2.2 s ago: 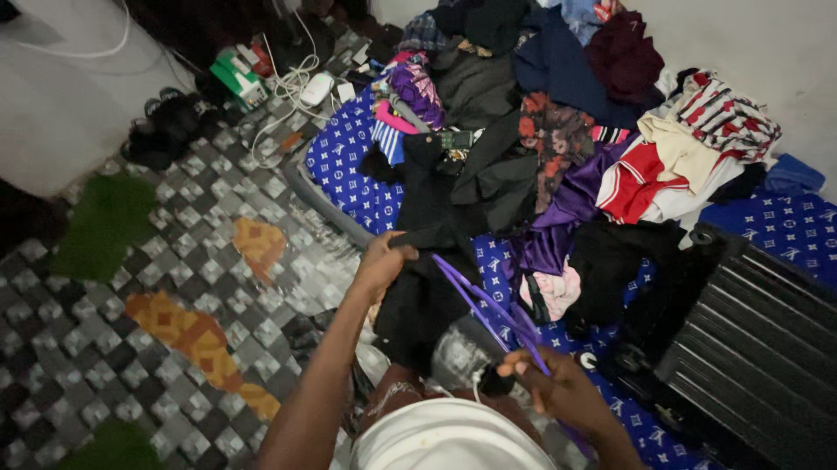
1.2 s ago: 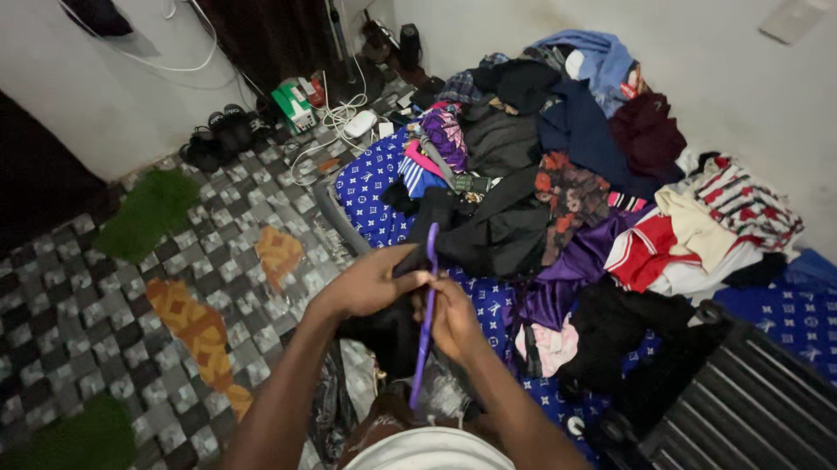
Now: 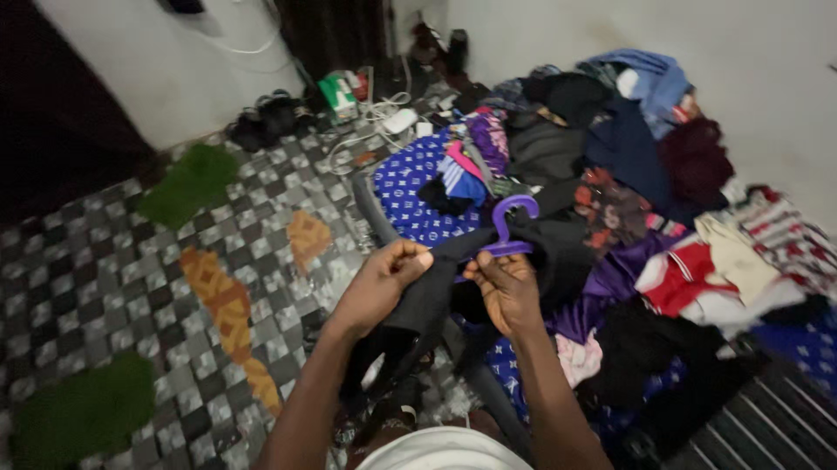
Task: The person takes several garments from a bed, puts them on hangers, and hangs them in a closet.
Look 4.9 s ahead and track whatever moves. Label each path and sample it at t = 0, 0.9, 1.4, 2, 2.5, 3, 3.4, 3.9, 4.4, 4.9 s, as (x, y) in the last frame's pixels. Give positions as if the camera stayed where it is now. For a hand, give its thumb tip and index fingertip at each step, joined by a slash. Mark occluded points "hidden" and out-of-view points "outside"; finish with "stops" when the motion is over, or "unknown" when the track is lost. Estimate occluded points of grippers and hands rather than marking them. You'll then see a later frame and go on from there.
black collared shirt: (425, 300) (507, 390) outside outside hidden hidden hidden hidden hidden hidden
purple plastic hanger: (504, 251) (499, 337) outside outside hidden hidden hidden hidden hidden hidden
left hand: (426, 257)/(428, 261) (472, 346)/(479, 313) outside outside unknown
right hand: (484, 256)/(485, 251) (526, 415)/(558, 407) outside outside unknown

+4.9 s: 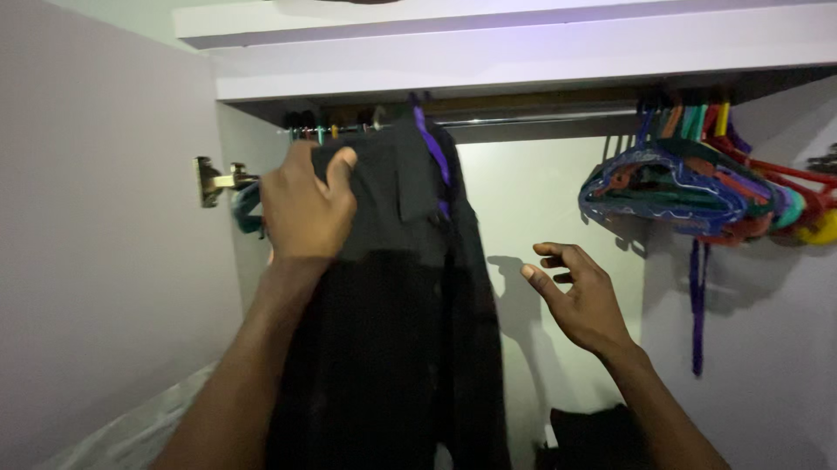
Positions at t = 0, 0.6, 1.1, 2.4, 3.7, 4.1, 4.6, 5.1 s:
black collared shirt: (392, 307) (409, 263) (385, 251) hidden hidden hidden hidden hidden
purple plastic hanger: (434, 150) (430, 129) (395, 121) hidden hidden hidden hidden hidden
blue hanger with white lettering: (660, 187) (660, 187) (578, 138) outside hidden hidden hidden hidden
left hand: (346, 158)/(324, 164) (384, 167)/(373, 128) (353, 164)/(351, 133) unknown
right hand: (525, 270)/(539, 251) (564, 176)/(578, 157) (619, 143)/(626, 126) outside unknown

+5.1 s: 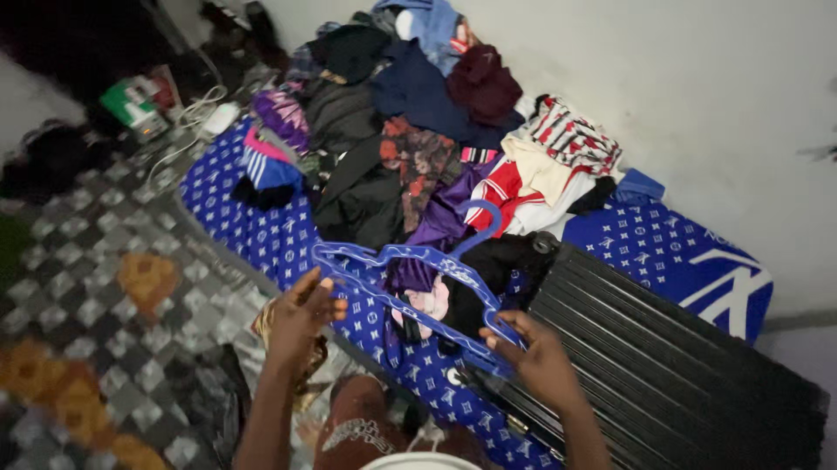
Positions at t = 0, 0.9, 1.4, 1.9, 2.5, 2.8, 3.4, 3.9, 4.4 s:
blue hanger with white lettering: (418, 294) (430, 124) (422, 45) (446, 136) (411, 232) (350, 243) (572, 334) (634, 466) outside
light blue denim jacket: (429, 23) (429, 23) outside (416, 105) (376, 204) (361, 250) (385, 310) (474, 381) outside
left hand: (326, 285)/(320, 270) (378, 100)/(368, 68) (371, 121)/(375, 95) (346, 136)/(351, 123) (343, 209)/(354, 208) (336, 228)/(348, 218) (285, 266)/(304, 234) (357, 362)/(373, 334) (343, 380)/(362, 376)
right hand: (491, 344)/(492, 325) (446, 119)/(452, 129) (432, 36)/(457, 40) (443, 146)/(432, 147) (365, 254)/(372, 246) (370, 260)/(380, 259) (479, 323)/(467, 308) (501, 399)/(473, 384) outside

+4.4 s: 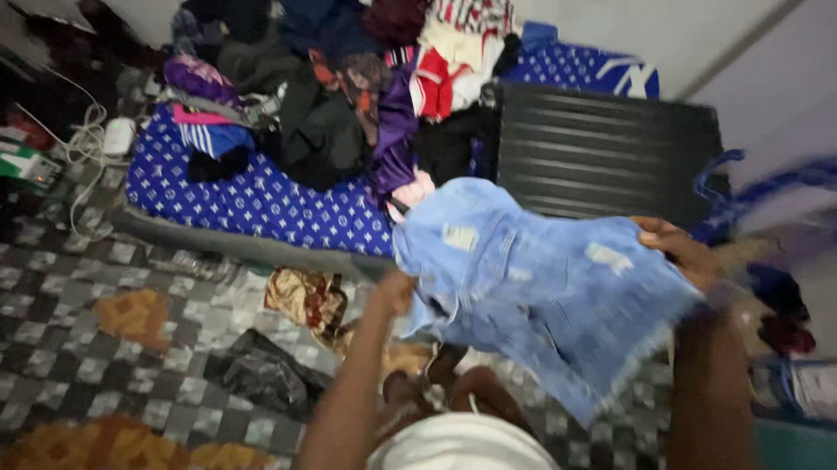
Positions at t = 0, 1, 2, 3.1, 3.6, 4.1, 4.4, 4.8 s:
blue hanger with white lettering: (772, 209) (504, 364) (477, 355) (499, 284) (492, 289) (457, 286) (509, 288) (647, 263)
light blue denim jacket: (536, 287) (453, 336) (477, 290) (489, 291) (464, 333) (436, 338) (508, 324) (659, 340)
left hand: (428, 256)/(437, 251) (445, 260)/(435, 239) (445, 328)/(437, 300) (433, 357)/(432, 318) (425, 353)/(419, 319) (441, 340)/(427, 311) (437, 364)/(417, 317) (550, 312)/(536, 292)
right hand: (659, 249)/(648, 234) (512, 314)/(503, 330) (482, 294)/(478, 291) (530, 220)/(534, 220) (500, 256)/(519, 255) (445, 292)/(446, 285) (504, 294)/(501, 283) (696, 302)/(702, 278)

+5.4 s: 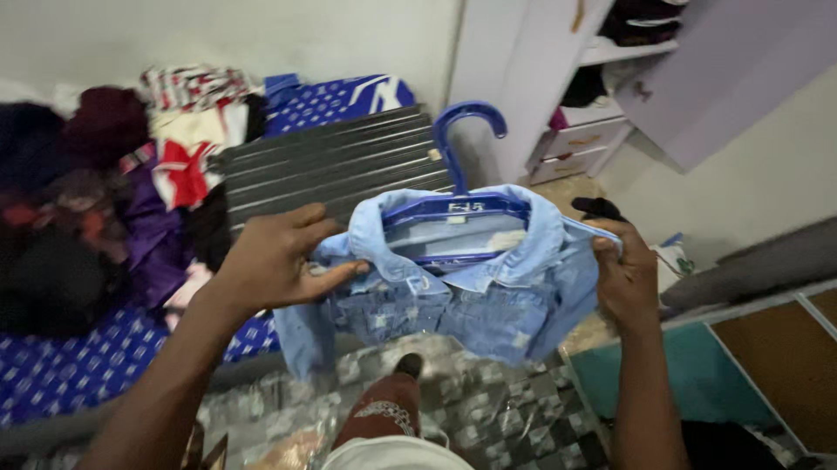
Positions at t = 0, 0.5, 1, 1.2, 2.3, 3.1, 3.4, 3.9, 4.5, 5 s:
blue hanger with white lettering: (460, 222) (619, 162) (726, 141) (749, 119) outside outside outside outside outside outside
light blue denim jacket: (445, 287) (546, 226) (628, 184) (650, 177) (758, 12) outside outside outside outside outside
left hand: (357, 272)/(340, 244) (534, 152)/(502, 126) (610, 149)/(586, 148) (644, 120)/(618, 134) outside outside outside outside outside outside
right hand: (598, 236)/(591, 228) (666, 229)/(670, 225) (791, 190)/(803, 175) (814, 167)/(830, 150) outside outside outside outside outside outside

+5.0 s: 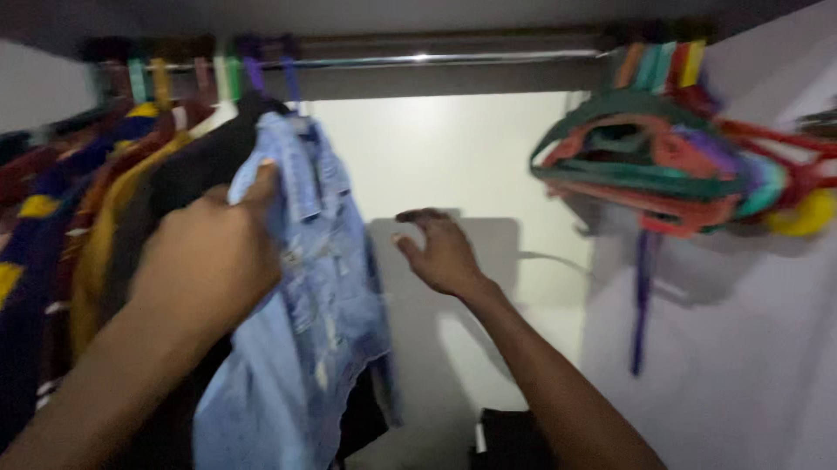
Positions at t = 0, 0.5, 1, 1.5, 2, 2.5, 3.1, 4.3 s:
blue hanger with white lettering: (297, 120) (289, 118) (289, 130) (284, 164) hidden hidden hidden hidden
light blue denim jacket: (301, 300) (289, 298) (281, 317) (284, 334) (284, 334) hidden hidden hidden
dark green plastic hanger: (628, 141) (602, 154) (579, 146) (495, 314) outside hidden hidden hidden
left hand: (259, 242)/(266, 168) (267, 238)/(273, 178) (262, 242)/(269, 184) (245, 297)/(260, 246) outside unknown
right hand: (399, 236)/(401, 217) (661, 146)/(689, 123) (657, 158)/(671, 139) (615, 406)/(617, 386) outside outside unknown

